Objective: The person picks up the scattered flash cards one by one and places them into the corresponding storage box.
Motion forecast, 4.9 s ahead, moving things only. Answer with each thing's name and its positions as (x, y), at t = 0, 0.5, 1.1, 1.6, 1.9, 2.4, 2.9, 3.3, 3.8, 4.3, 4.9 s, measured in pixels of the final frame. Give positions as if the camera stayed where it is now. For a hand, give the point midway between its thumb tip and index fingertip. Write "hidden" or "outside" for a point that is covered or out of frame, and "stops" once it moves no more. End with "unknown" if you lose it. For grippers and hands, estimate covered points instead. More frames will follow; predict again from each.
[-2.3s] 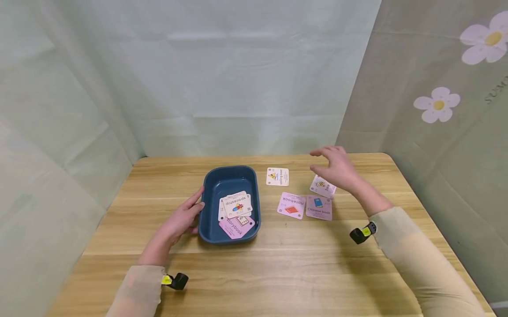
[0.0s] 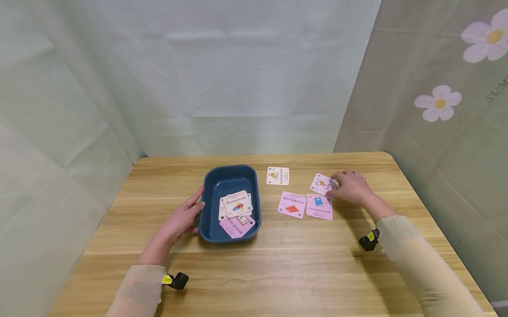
right hand: (321, 186) (321, 187) (321, 187) (322, 187) (322, 186) (325, 181) (326, 178) stops

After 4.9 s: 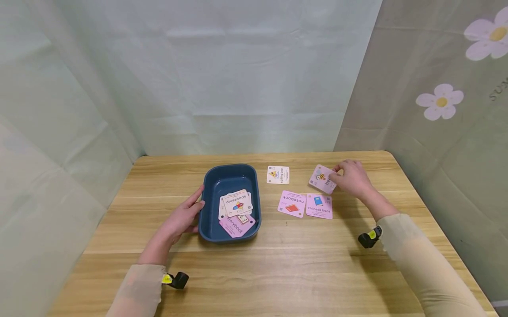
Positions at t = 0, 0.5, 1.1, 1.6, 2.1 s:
pink bee flash card: (323, 179) (321, 175) (319, 172) (316, 170) (310, 168)
right hand: (325, 175) (325, 173) (322, 170) (319, 167) (313, 166)

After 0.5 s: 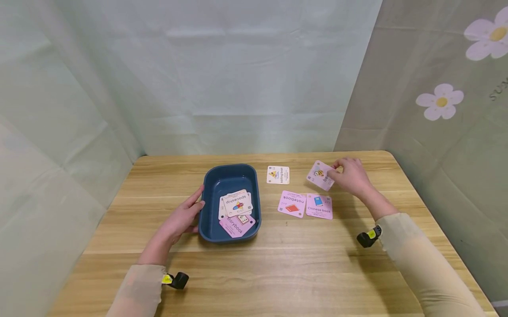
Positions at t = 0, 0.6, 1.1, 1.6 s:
pink bee flash card: (321, 175) (319, 172) (316, 170) (310, 168)
right hand: (325, 173) (322, 170) (319, 167) (313, 166)

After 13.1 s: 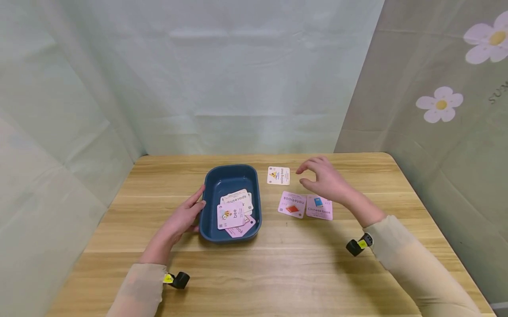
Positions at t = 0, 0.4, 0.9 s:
right hand: (291, 178) (299, 180) (308, 184)

